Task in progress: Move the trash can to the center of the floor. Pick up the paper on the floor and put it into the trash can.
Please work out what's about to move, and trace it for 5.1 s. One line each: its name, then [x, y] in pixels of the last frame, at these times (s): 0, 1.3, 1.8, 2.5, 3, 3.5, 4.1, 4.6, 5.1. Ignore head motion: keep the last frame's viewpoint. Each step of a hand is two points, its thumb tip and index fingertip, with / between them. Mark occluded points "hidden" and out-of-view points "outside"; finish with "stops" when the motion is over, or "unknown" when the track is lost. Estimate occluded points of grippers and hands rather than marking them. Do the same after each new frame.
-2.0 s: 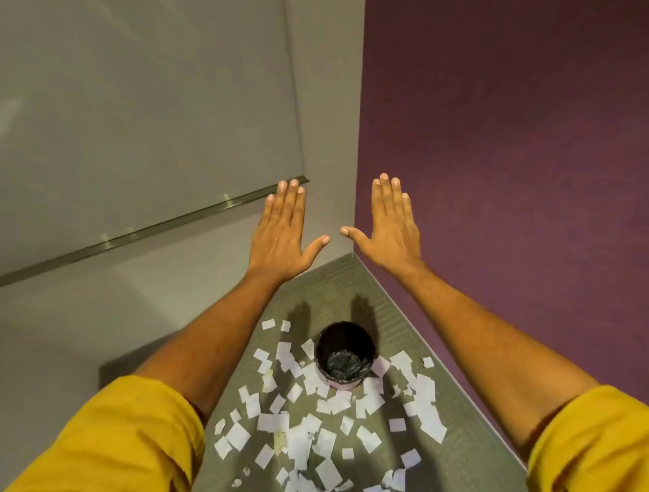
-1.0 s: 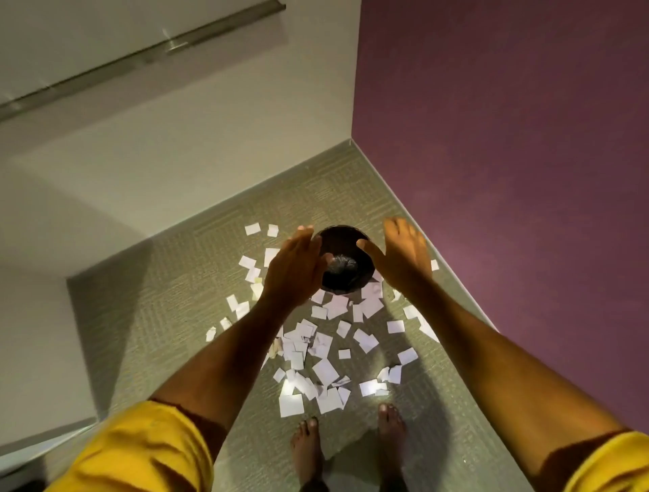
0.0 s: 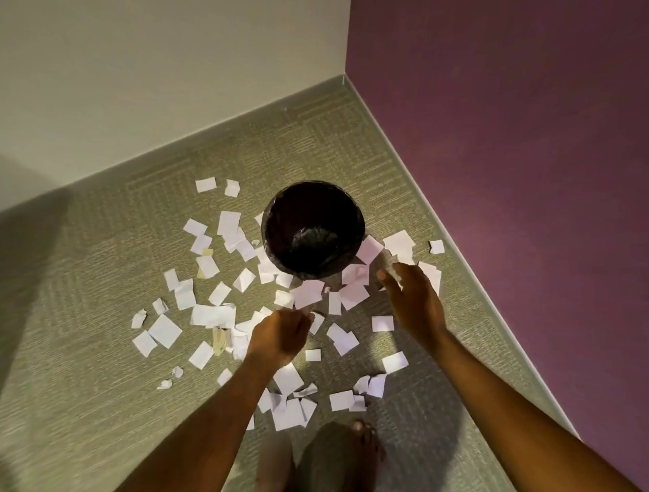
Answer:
white paper piece: [369, 250] [369, 250] [374, 251] [373, 249] [397, 239] [328, 224] hidden hidden hidden
small white paper square: [436, 246] [436, 246] [435, 248] [432, 248] [420, 226] [339, 217] hidden hidden hidden
left hand: [309, 312]/[300, 333] [385, 266]/[374, 242] [373, 261]/[363, 235] [363, 260]/[365, 252] [394, 242]/[399, 227] [325, 226]/[331, 214] [368, 254]/[375, 251] [377, 270]/[387, 268] [384, 263]/[387, 243]
right hand: [383, 271]/[391, 270] [413, 267]/[420, 258] [424, 262]/[430, 248] [424, 255]/[429, 252] [413, 234]/[422, 218] [341, 227]/[341, 205] [393, 229]/[391, 224] [388, 259]/[399, 246] [402, 255]/[397, 258]

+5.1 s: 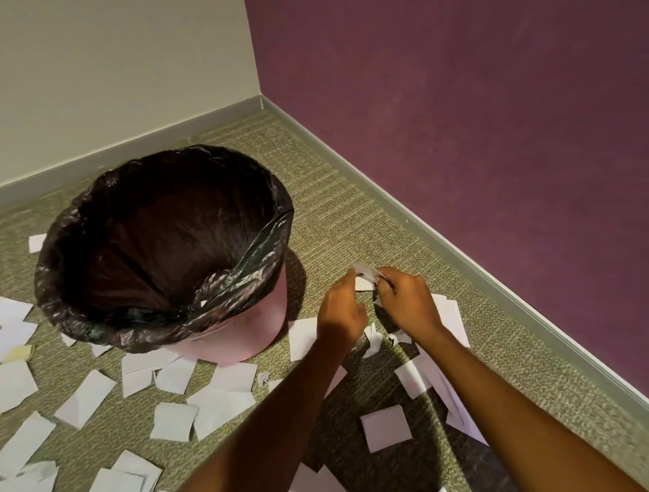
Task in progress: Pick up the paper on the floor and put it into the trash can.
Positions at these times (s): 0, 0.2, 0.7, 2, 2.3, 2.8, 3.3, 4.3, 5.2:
torn white paper pieces: [367, 273] [397, 270] [425, 281] [209, 206] hidden hidden hidden hidden hidden
stack of white paper slips: [451, 320] [451, 320] [451, 320] [451, 320] [451, 320] [451, 320] [451, 320] [449, 324] [447, 283]
narrow white paper scrap: [400, 306] [400, 306] [400, 306] [400, 306] [400, 306] [400, 306] [400, 306] [424, 325] [403, 274]
left hand: [359, 304]/[356, 270] [369, 297]/[371, 268] [354, 292]/[363, 284] [99, 178]/[134, 181] [115, 168]/[160, 173] [377, 237]/[390, 222] [397, 324]/[413, 301] [419, 330]/[417, 302] [408, 273]/[421, 269]
right hand: [385, 281]/[378, 288] [410, 277]/[410, 285] [428, 285]/[438, 297] [207, 229]/[208, 178] [227, 213]/[227, 175] [405, 204]/[404, 193] [455, 301]/[458, 290] [438, 338]/[461, 299] [443, 273]/[446, 263]

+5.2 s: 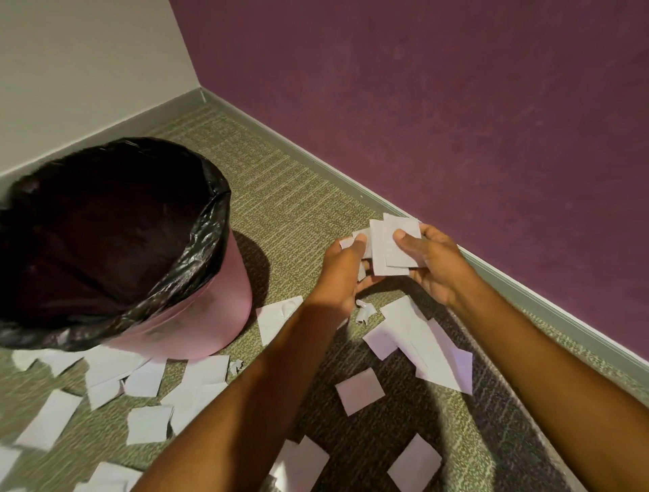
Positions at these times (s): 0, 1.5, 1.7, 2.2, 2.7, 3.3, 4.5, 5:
creased white paper square: [277, 319] [277, 319] [277, 319] [277, 319] [277, 319] [298, 318] [130, 183] [68, 229]
crumpled paper scrap: [337, 315] [337, 315] [337, 315] [337, 315] [337, 315] [339, 310] [197, 91] [69, 186]
small crumpled paper scrap: [365, 311] [365, 311] [365, 311] [365, 311] [365, 313] [349, 324] [247, 125] [124, 198]
left hand: [362, 242]/[374, 237] outside/[82, 183] [106, 154]/[155, 161] [336, 267]/[324, 243] [305, 325]/[297, 291] [297, 321]/[296, 299] [127, 144]/[122, 122] [92, 225]/[82, 199]
right hand: [395, 237]/[397, 228] [126, 128]/[142, 143] [176, 139]/[175, 144] [361, 242]/[353, 237] [353, 333]/[350, 296] [358, 328]/[336, 319] [214, 132]/[222, 122] [109, 217]/[104, 206]

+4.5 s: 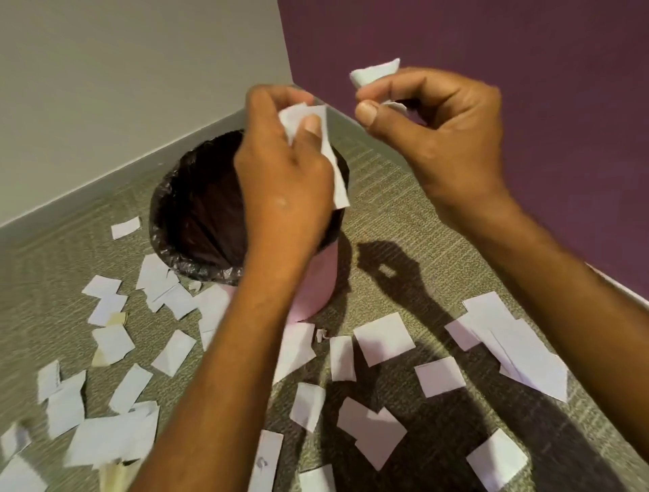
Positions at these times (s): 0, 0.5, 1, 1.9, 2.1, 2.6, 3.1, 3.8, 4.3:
creased white paper square: [316, 147] [219, 194] hidden hidden hidden hidden hidden hidden hidden
crumpled paper scrap: [374, 73] [252, 153] hidden hidden hidden hidden hidden hidden hidden
small crumpled paper scrap: [394, 105] [269, 170] hidden hidden hidden hidden hidden hidden hidden
white paper rectangle: [384, 339] [384, 339] [384, 339] [384, 339] [384, 339] [408, 334] [408, 328] [421, 258] [292, 143]
overlapping white paper sheets: [517, 348] [517, 348] [517, 348] [517, 348] [517, 348] [511, 322] [535, 327] [491, 254] [361, 148]
left hand: [305, 118]/[303, 101] [242, 191]/[237, 170] [255, 206]/[250, 173] [408, 320]/[408, 287] [396, 355]/[389, 313] [402, 348]/[394, 324] [387, 336]/[387, 313] [413, 250]/[411, 242] [315, 149]/[311, 123]
right hand: [369, 110]/[373, 103] [265, 182]/[262, 174] [278, 205]/[265, 190] [472, 292]/[472, 269] [478, 352]/[488, 293] [491, 348]/[496, 300] [521, 329]/[515, 309] [481, 233]/[477, 224] [371, 121]/[365, 117]

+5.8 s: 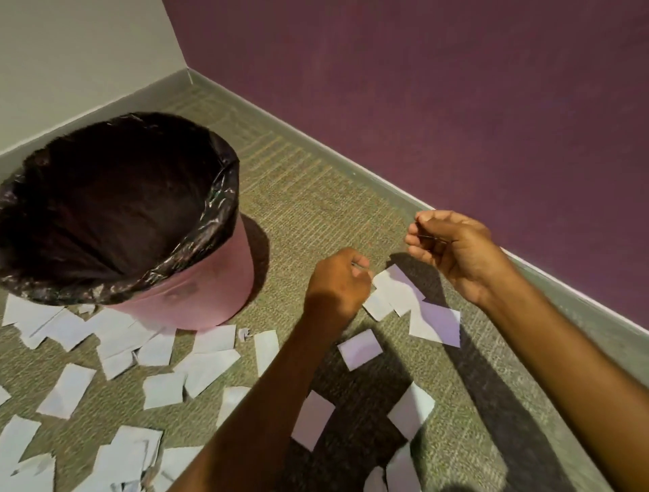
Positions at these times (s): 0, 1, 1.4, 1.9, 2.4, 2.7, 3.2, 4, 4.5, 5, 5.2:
bunch of white paper squares: [393, 292] [399, 280] [347, 267] [319, 288] [312, 213] [180, 131] hidden hidden hidden hidden hidden
white paper sheet: [435, 324] [433, 324] [388, 341] [362, 356] [348, 226] [255, 147] hidden hidden hidden hidden hidden
white paper square: [360, 349] [360, 349] [360, 349] [352, 358] [353, 214] [265, 127] hidden hidden hidden hidden hidden
narrow white paper rectangle: [267, 351] [267, 351] [267, 351] [267, 351] [267, 351] [267, 351] [267, 351] [267, 351] [272, 352] [237, 376] [245, 399]
pair of overlapping white papers: [312, 420] [312, 420] [312, 420] [312, 420] [312, 420] [312, 420] [312, 420] [312, 420] [312, 420] [293, 417] [295, 421]
left hand: [363, 274]/[365, 268] [394, 292]/[380, 282] [346, 280]/[337, 275] [316, 306]/[307, 304] [318, 239]/[305, 216] [205, 165]/[183, 117] [122, 196]/[81, 179] [260, 352]/[263, 341] [275, 376]/[268, 327] [246, 394]/[244, 364] [252, 418]/[246, 372]
right hand: [421, 223]/[416, 220] [428, 339]/[437, 309] [384, 346]/[396, 336] [361, 359]/[359, 343] [355, 216]/[350, 207] [273, 128]/[273, 125] [173, 171]/[194, 145] [287, 344]/[287, 328] [311, 461]/[299, 398] [304, 445]/[264, 389] [307, 451]/[288, 403]

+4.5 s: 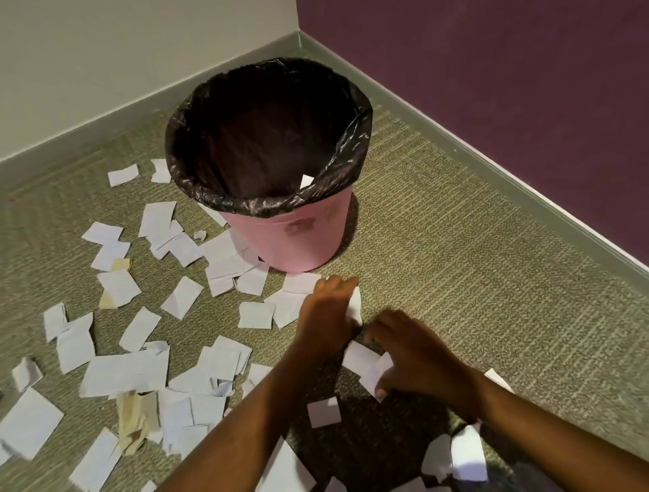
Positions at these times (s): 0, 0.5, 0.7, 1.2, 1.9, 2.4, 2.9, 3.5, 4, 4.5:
narrow white paper rectangle: [354, 305] [321, 318] [325, 341] [334, 321] [326, 343] [335, 286] [273, 135] hidden hidden hidden
curled white paper piece: [320, 352] [320, 352] [320, 352] [320, 352] [324, 362] [357, 319] [328, 185] hidden hidden hidden
pair of overlapping white papers: [367, 368] [364, 368] [367, 372] [378, 325] [372, 307] [385, 271] [375, 127] hidden hidden hidden
left hand: [354, 328]/[353, 282] [328, 336]/[328, 310] [329, 359]/[328, 317] [342, 322]/[321, 329] [323, 353]/[321, 335] [346, 301]/[338, 291] [304, 155]/[291, 132] [251, 138]/[233, 119] [207, 261]/[210, 253] [263, 328]/[263, 297]
right hand: [382, 409]/[374, 352] [374, 395]/[343, 336] [377, 400]/[366, 353] [370, 331]/[371, 316] [362, 316]/[359, 296] [377, 279]/[374, 256] [363, 114]/[363, 97] [302, 109]/[308, 87] [386, 196]/[382, 187] [326, 292]/[318, 275]

